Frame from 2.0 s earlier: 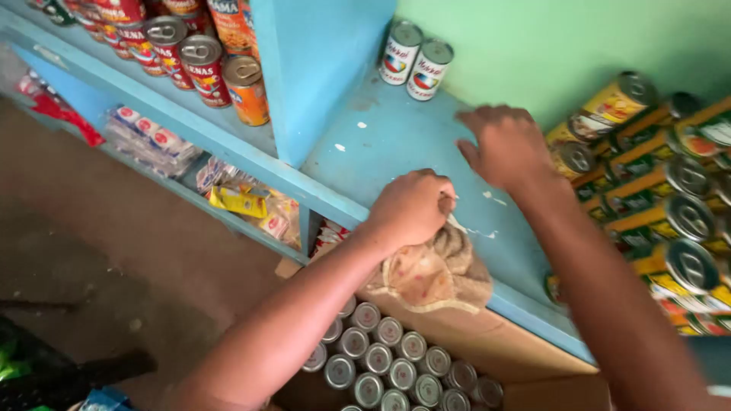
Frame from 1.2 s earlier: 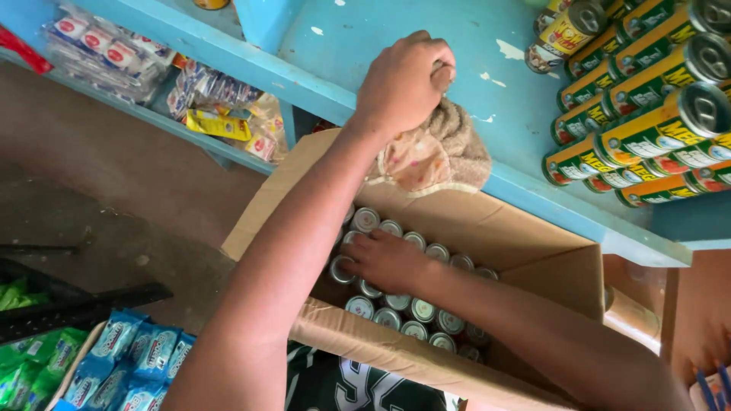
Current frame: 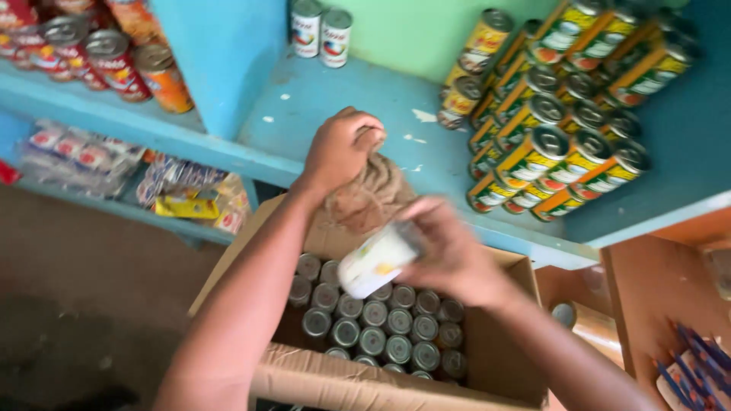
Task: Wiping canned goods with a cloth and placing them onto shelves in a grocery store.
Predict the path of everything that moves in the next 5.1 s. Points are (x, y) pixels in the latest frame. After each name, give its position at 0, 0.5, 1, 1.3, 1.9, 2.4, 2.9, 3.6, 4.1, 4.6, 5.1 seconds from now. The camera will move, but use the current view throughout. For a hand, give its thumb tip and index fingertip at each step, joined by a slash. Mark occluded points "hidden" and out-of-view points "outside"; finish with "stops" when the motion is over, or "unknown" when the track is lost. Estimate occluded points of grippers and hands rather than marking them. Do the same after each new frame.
beige stained cloth: (368, 196) (441, 247) (418, 253) (411, 245) (412, 238) (413, 242) (414, 244) (455, 200) (434, 246) (414, 291) (411, 235)
white Hokkai mackerel can: (379, 260) (479, 228) (459, 236) (467, 235) (481, 234) (478, 238) (477, 235) (481, 231) (479, 225) (478, 226) (488, 230)
left hand: (378, 136)/(382, 132) (515, 183)/(523, 186) (477, 200)/(482, 201) (467, 188)/(468, 185) (463, 179)/(464, 177) (464, 179)/(467, 181) (467, 181)/(470, 183) (482, 238)/(494, 237) (489, 256)/(485, 258) (490, 248)/(475, 253) (442, 156)/(437, 156)
right hand: (392, 288)/(400, 219) (526, 191)/(478, 185) (489, 203)/(455, 202) (499, 203)/(456, 197) (518, 202)/(465, 186) (522, 204)/(463, 185) (516, 202)/(466, 186) (508, 198)/(473, 182) (507, 197)/(468, 181) (506, 192)/(466, 179) (541, 201)/(479, 178)

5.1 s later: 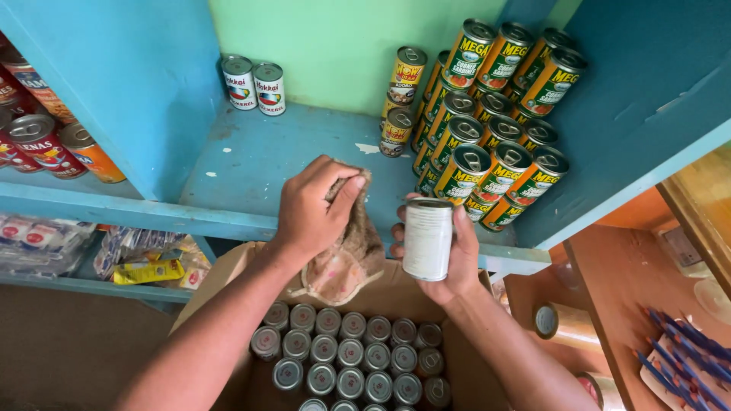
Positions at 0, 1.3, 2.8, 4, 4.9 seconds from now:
beige stained cloth: (346, 257) (355, 273) (359, 312) (355, 307) (332, 252)
left hand: (362, 177)/(359, 178) (385, 202)/(391, 203) (417, 259)/(418, 257) (403, 228)/(412, 229) (430, 277)/(420, 279)
right hand: (468, 204)/(411, 191) (461, 205)/(405, 202) (458, 201)/(410, 201) (438, 212)/(403, 209) (454, 206)/(404, 200)

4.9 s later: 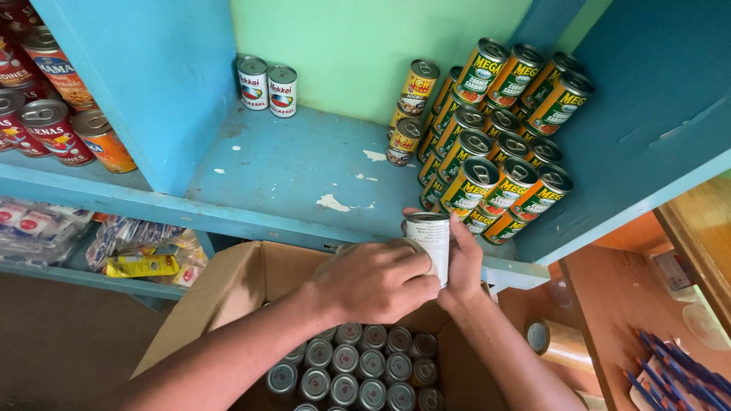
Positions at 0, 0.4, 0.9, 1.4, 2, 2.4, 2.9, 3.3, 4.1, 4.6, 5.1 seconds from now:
beige stained cloth: (343, 253) (362, 297) (350, 309) (362, 314) (360, 289) (348, 324) (380, 291) (378, 300) (384, 285) (376, 275) (381, 302)
white Hokkai mackerel can: (429, 248) (424, 254) (425, 250) (424, 249) (419, 252) (429, 247) (431, 247) (427, 254) (433, 242) (418, 237) (431, 242)
left hand: (438, 283)/(428, 284) (411, 235)/(415, 230) (418, 255)/(415, 257) (418, 254)/(423, 255) (406, 226)/(411, 223) (425, 281)/(424, 282) (414, 231)/(420, 228) (427, 242)/(434, 238) (427, 246)/(416, 204) (414, 220)/(381, 193) (436, 262)/(417, 244)
right hand: (461, 215)/(411, 208) (457, 220)/(414, 221) (452, 217)/(408, 207) (449, 217)/(405, 206) (453, 227)/(411, 217) (462, 213)/(412, 204) (462, 210)/(414, 202) (457, 218)/(418, 220) (465, 214)/(431, 199) (453, 209)/(421, 195) (461, 206)/(423, 215)

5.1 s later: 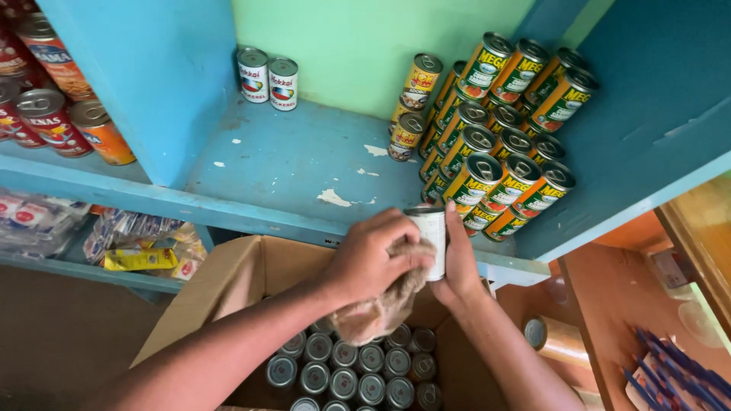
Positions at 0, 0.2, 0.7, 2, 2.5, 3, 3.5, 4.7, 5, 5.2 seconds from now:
beige stained cloth: (377, 303) (374, 280) (366, 258) (373, 281) (358, 313) (371, 290) (354, 318) (366, 290) (365, 298) (368, 311)
left hand: (434, 262)/(414, 244) (414, 213)/(391, 200) (402, 199)/(382, 189) (419, 241)/(412, 227) (425, 284)/(425, 272) (418, 241)/(412, 227) (433, 287)/(430, 282) (409, 235)/(408, 223) (415, 246)/(415, 234) (425, 270)/(423, 260)
right hand: (459, 204)/(421, 214) (449, 212)/(417, 216) (471, 214)/(420, 203) (462, 220)/(421, 211) (466, 215)/(423, 211) (445, 220)/(410, 221) (470, 211)/(421, 203) (461, 220)/(420, 219) (463, 216)/(416, 215) (464, 211)/(415, 208)

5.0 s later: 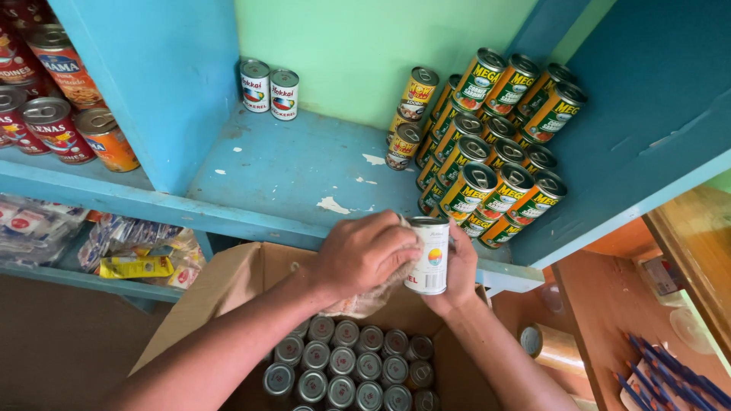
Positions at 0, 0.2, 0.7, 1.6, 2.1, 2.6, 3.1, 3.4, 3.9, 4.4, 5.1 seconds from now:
beige stained cloth: (368, 299) (371, 312) (370, 305) (361, 291) (361, 315) (361, 288) (359, 288) (363, 315) (362, 283) (353, 286) (357, 270)
white Hokkai mackerel can: (427, 256) (434, 252) (429, 252) (409, 259) (420, 246) (410, 255) (413, 254) (426, 245) (415, 257) (423, 252) (412, 231)
left hand: (417, 249)/(418, 238) (426, 273)/(424, 263) (418, 252)/(420, 247) (414, 242)/(410, 234) (429, 277)/(420, 268) (401, 215)/(393, 211) (407, 227)/(405, 221) (430, 273)/(424, 268) (399, 216)/(394, 210) (403, 225)/(402, 221) (388, 198)/(383, 196)
right hand: (461, 222)/(416, 221) (462, 218)/(415, 214) (461, 218)/(409, 210) (431, 226)/(399, 233) (441, 214)/(403, 213) (425, 228)/(398, 234) (436, 224)/(406, 229) (451, 211)/(408, 212) (433, 221)/(403, 233) (441, 219)/(409, 218) (431, 217)/(414, 205)

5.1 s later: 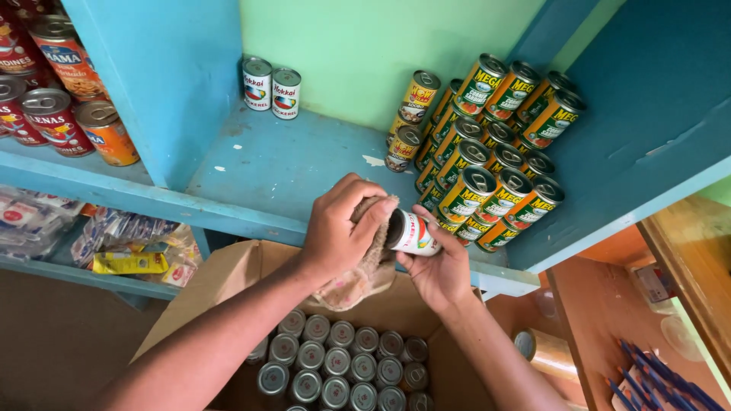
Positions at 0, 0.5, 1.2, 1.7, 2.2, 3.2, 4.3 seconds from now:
beige stained cloth: (360, 272) (365, 282) (359, 296) (348, 278) (349, 289) (351, 290) (351, 283)
white Hokkai mackerel can: (413, 234) (433, 234) (435, 236) (420, 243) (426, 237) (432, 237) (422, 241)
left hand: (393, 201)/(387, 199) (402, 228)/(408, 213) (417, 260)/(417, 252) (395, 233)/(393, 222) (406, 254)/(404, 247) (405, 256)/(407, 249) (401, 230)/(403, 219)
right hand: (433, 221)/(416, 209) (456, 226)/(444, 213) (461, 219)/(446, 214) (441, 217)/(430, 217) (444, 215)/(434, 218) (457, 216)/(451, 215) (445, 220)/(445, 216)

